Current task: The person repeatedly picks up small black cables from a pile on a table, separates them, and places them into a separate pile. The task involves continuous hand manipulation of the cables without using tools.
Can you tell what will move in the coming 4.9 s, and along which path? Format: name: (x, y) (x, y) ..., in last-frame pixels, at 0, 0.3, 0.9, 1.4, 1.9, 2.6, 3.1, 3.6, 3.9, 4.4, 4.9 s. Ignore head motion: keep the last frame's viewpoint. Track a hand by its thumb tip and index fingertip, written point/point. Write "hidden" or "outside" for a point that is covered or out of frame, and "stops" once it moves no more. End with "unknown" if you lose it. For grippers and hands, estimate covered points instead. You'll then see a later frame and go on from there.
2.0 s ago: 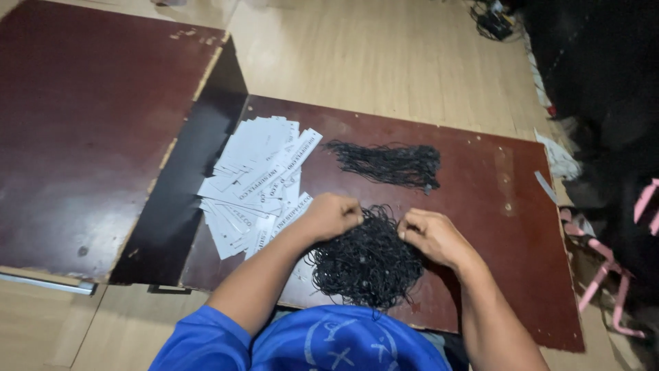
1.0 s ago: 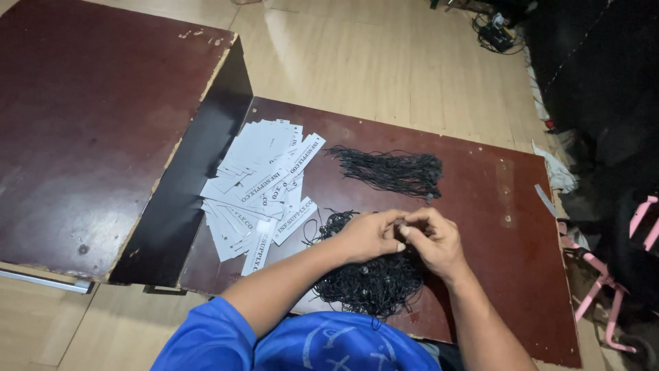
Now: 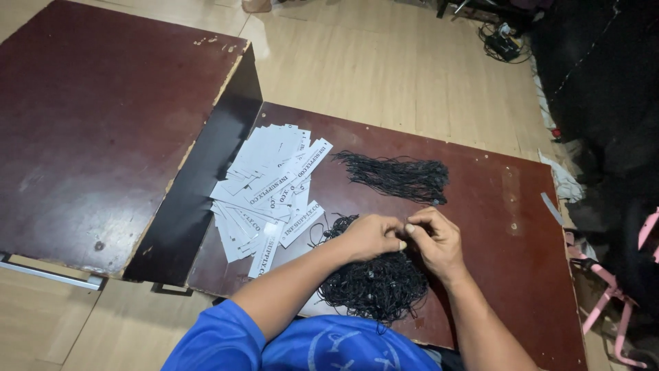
thin black cable: (402, 233) (405, 228) (410, 220) (432, 234) (417, 224) (392, 208) (390, 203) stops
left hand: (402, 248)/(406, 235) (401, 235)/(408, 210) (404, 235)/(405, 236) (402, 260)/(403, 259) (387, 231)/(386, 220) (355, 191)/(354, 190) (350, 195)/(347, 189) (346, 201)/(344, 203) (343, 194)/(339, 203) (345, 195)/(341, 198) (345, 197)/(347, 186)
right hand: (408, 224)/(409, 222) (411, 228)/(412, 226) (426, 213)/(425, 210) (475, 205)/(475, 201) (449, 210)/(450, 204) (434, 216)/(435, 209) (435, 216)/(434, 208) (436, 226)/(428, 220) (436, 223)/(428, 217) (431, 224)/(427, 215) (432, 225)/(431, 212)

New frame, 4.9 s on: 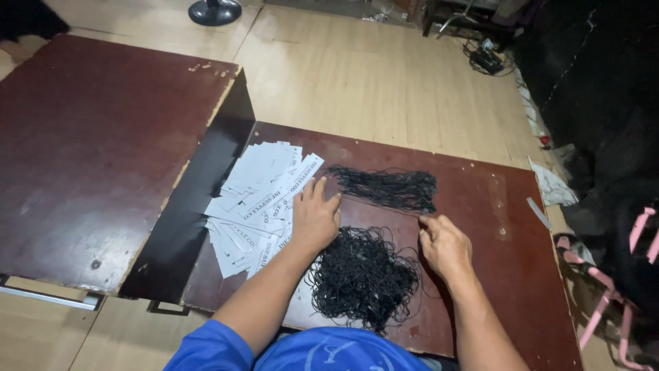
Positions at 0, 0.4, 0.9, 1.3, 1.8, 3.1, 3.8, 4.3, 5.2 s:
thin black cable: hidden hidden hidden hidden hidden (382, 238) (379, 242) (403, 236) (386, 216)
left hand: (336, 209)/(338, 198) (337, 209)/(339, 194) (358, 220)/(356, 204) (350, 213)/(355, 208) (360, 237)/(354, 232) (375, 237)/(361, 235) (371, 241)/(386, 223) (380, 251)/(381, 253) (356, 213)/(355, 213)
right hand: (423, 234)/(421, 221) (422, 233)/(421, 218) (420, 230)/(420, 219) (400, 234)/(395, 229) (378, 243)/(372, 235) (393, 245)/(392, 245) (388, 246)/(386, 243) (424, 223)/(422, 224) (428, 220)/(427, 214)

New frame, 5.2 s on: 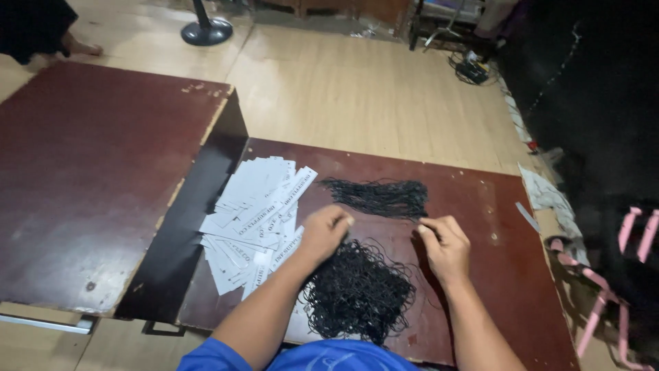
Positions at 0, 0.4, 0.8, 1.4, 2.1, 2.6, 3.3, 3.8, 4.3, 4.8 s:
left hand: (351, 222)/(350, 222) (322, 206)/(327, 199) (334, 224)/(331, 228) (333, 219)/(331, 216) (344, 220)/(334, 204) (344, 219)/(335, 200) (368, 251)/(362, 245) (360, 250)/(357, 244) stops
right hand: (422, 226)/(421, 220) (421, 228)/(420, 221) (419, 237)/(414, 233) (415, 240)/(412, 231) (412, 238)/(413, 224) (408, 237)/(406, 225) (384, 255)/(385, 250) (395, 248)/(393, 245) (410, 238)/(402, 234) (393, 277)/(392, 269)

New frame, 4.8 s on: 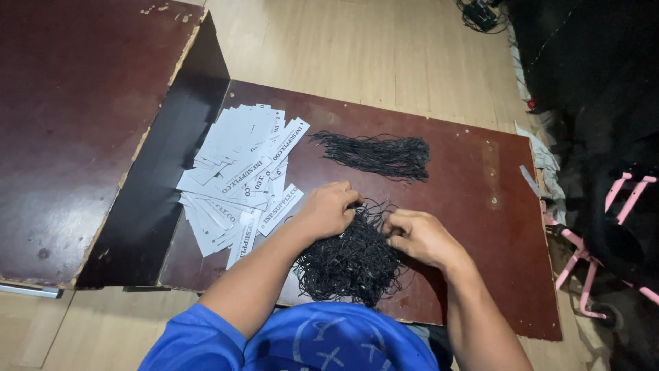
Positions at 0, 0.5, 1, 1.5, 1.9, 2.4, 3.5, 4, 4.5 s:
thin black cable: hidden (388, 216) (390, 210) (383, 210) (382, 212) (388, 207) (369, 181) (371, 180) (376, 178)
left hand: (352, 212)/(350, 208) (384, 223)/(392, 196) (373, 211)/(377, 213) (378, 212)/(380, 212) (379, 219)/(380, 219) (372, 221)/(377, 219) (327, 175)/(321, 173) (329, 176)/(321, 176) (329, 175)/(330, 170)
right hand: (388, 242)/(388, 234) (389, 222)/(394, 216) (402, 211)/(407, 208) (391, 213)/(390, 203) (388, 217)/(387, 207) (402, 207)/(401, 205) (410, 193)/(410, 188) (411, 194)/(412, 185) (421, 196)/(416, 189)

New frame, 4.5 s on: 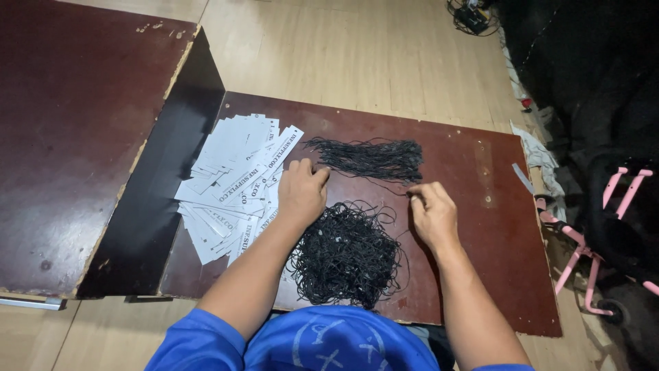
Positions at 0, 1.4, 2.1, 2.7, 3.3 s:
thin black cable: hidden hidden (378, 219) (384, 201) (368, 192)
left hand: (323, 181)/(324, 176) (341, 186)/(344, 181) (382, 240)/(387, 213) (356, 207)/(363, 206) (329, 182)/(325, 181)
right hand: (414, 198)/(409, 191) (385, 221)/(382, 221) (383, 224)/(385, 220) (413, 200)/(411, 195) (413, 198)/(411, 193)

